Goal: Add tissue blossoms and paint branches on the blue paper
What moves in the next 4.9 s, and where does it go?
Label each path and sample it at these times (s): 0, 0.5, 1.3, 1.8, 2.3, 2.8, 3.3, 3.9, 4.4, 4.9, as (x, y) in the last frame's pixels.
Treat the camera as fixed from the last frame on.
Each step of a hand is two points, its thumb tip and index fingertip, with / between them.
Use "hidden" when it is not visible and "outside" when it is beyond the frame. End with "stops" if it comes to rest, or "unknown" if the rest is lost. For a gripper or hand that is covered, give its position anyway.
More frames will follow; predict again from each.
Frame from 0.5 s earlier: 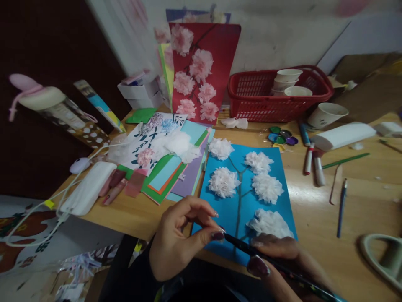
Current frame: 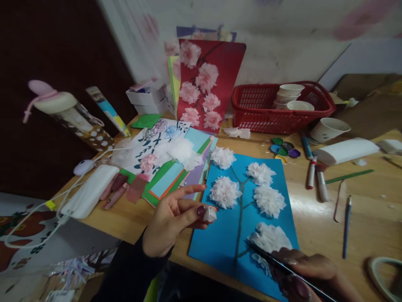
black and teal brush pen: hidden (364, 227) (257, 149) (255, 149) (255, 150) (256, 149) (258, 150) (264, 151) (262, 151) (259, 151)
teal pen cap: (205, 183) (206, 169) (207, 156) stops
left hand: (207, 207)/(203, 189) (213, 180)/(212, 156) (227, 200)/(231, 179) (226, 198)/(230, 176) stops

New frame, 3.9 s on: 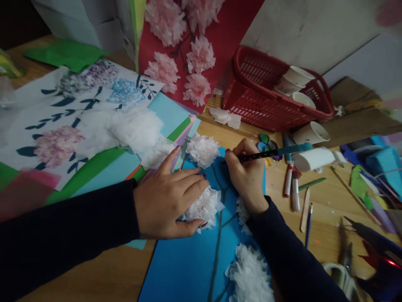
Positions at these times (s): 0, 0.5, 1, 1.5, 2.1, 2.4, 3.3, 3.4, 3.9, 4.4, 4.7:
right hand: (229, 153)/(238, 163) (227, 153)/(235, 163) (226, 157)/(234, 165) (224, 161)/(232, 167) (223, 159)/(233, 168) (224, 160)/(232, 167) (227, 156)/(234, 163) (226, 156)/(234, 163) (229, 154)/(237, 163) (227, 156)/(235, 163) (227, 156)/(235, 164)

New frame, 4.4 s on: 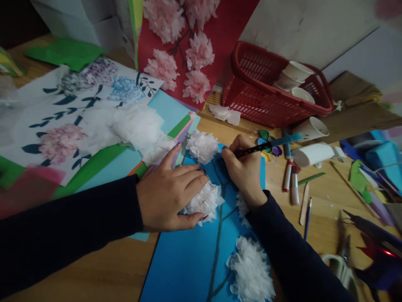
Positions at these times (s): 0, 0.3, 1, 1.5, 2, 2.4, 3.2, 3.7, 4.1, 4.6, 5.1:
black and teal brush pen: (261, 148) (261, 147) (262, 147) (259, 147) (262, 147) (258, 147) (258, 147) (273, 147) (258, 147) (263, 147) (265, 146)
teal pen cap: (183, 147) (183, 147) (184, 147) (184, 148) (184, 147) (184, 147) (183, 148) (184, 147) (184, 147) (184, 148) (179, 166)
left hand: (204, 209)/(211, 181) (204, 209)/(211, 181) (204, 209)/(211, 181) (205, 209)/(211, 180) (204, 209)/(211, 180) (204, 209)/(211, 181) (204, 209)/(212, 181) (204, 209)/(211, 181) (205, 210)/(211, 181) (204, 209)/(212, 181) (205, 227)/(216, 188)

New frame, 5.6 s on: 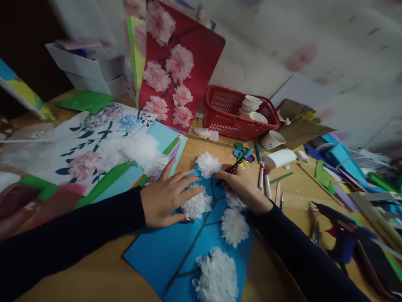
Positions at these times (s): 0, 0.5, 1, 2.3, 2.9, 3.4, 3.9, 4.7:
black and teal brush pen: (237, 164) (266, 208) (316, 253) (250, 180) stops
left hand: (187, 214)/(203, 190) (194, 237)/(202, 189) (195, 240)/(202, 190) (197, 239)/(203, 188) (197, 237)/(203, 189) stops
right hand: (214, 173)/(223, 178) (240, 183)/(232, 184) (261, 202)/(258, 212) (216, 177)/(229, 185) (212, 177)/(225, 186) (211, 178)/(223, 186) (211, 177)/(223, 187) (215, 183)/(226, 189)

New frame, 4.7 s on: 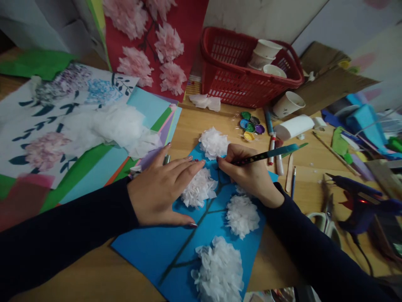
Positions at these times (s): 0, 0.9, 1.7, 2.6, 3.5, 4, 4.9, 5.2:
black and teal brush pen: (261, 156) (259, 154) (258, 154) (261, 154) (262, 152) (257, 151) stops
right hand: (219, 161)/(232, 167) (215, 154)/(229, 162) (218, 156)/(231, 163) (222, 163)/(235, 166) (221, 155)/(236, 163) (217, 153)/(230, 162) (222, 159)/(232, 165) (224, 161)/(236, 165)

